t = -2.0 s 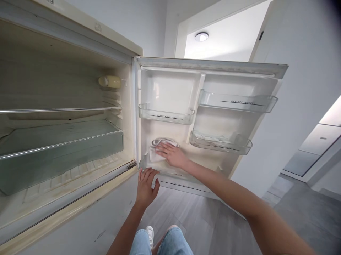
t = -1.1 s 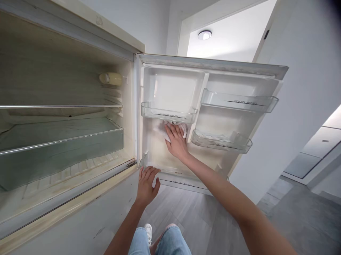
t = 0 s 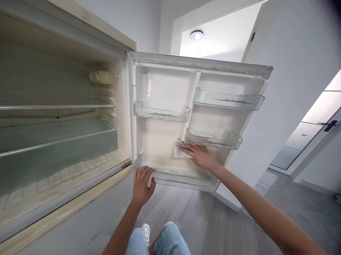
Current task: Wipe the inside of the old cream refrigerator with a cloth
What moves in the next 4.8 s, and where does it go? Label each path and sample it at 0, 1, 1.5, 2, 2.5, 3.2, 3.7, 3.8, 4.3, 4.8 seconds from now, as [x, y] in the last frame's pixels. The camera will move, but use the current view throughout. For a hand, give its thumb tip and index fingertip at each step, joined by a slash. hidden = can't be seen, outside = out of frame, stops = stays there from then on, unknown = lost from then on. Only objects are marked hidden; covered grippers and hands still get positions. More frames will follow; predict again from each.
white cleaning cloth: [182, 149] [204, 155] [194, 153] [189, 160] [150, 150] [166, 162] [207, 155] [212, 152] [206, 160] [190, 160]
left hand: [152, 178]/[155, 171] [152, 178]/[156, 171] [152, 178]/[156, 170] [152, 178]/[156, 170] [152, 178]/[156, 171] [153, 177]/[156, 171] [159, 175]/[159, 169] stops
right hand: [192, 157]/[180, 149] [212, 162]/[207, 152] [205, 160]/[194, 150] [197, 166]/[186, 163] [156, 156]/[146, 151] [171, 169]/[166, 170] [215, 157]/[211, 158] [219, 151]/[214, 150] [211, 167]/[207, 167] [195, 152]/[192, 152]

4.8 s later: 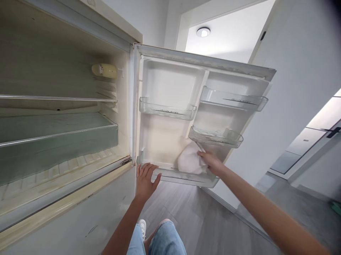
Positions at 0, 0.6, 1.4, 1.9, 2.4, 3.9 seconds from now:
white cleaning cloth: [191, 159] [146, 124] [144, 153] [144, 167] [195, 180] [185, 171]
left hand: [158, 175]/[158, 168] [156, 175]/[155, 169] [136, 154]/[132, 148] [140, 150]/[140, 149] [139, 150]/[139, 151] [140, 150]/[140, 148]
right hand: [197, 152]/[194, 152] [137, 131]/[142, 121] [143, 161]/[139, 153] [152, 167]/[149, 171] [203, 181]/[201, 186] [193, 179]/[186, 176]

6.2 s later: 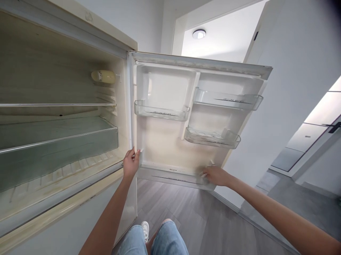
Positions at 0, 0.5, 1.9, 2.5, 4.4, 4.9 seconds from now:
white cleaning cloth: hidden [176, 177] [154, 158] [177, 202] [167, 184] [212, 194]
left hand: [139, 151]/[139, 148] [137, 150]/[138, 150] [140, 151]/[139, 148] [138, 183]/[143, 181] [159, 176]/[163, 170] [201, 179]/[207, 176]

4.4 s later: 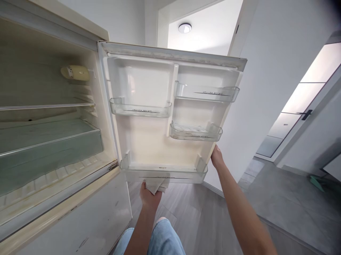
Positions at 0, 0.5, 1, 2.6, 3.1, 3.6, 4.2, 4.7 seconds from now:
white cleaning cloth: [156, 184] [200, 189] hidden [195, 193] [134, 197] [76, 46] [94, 82] hidden
left hand: [147, 177]/[151, 170] [189, 176]/[195, 172] unknown
right hand: [212, 141]/[207, 142] [213, 143]/[209, 142] [213, 144]/[209, 143] [216, 145]/[210, 145] [215, 147]/[210, 146] stops

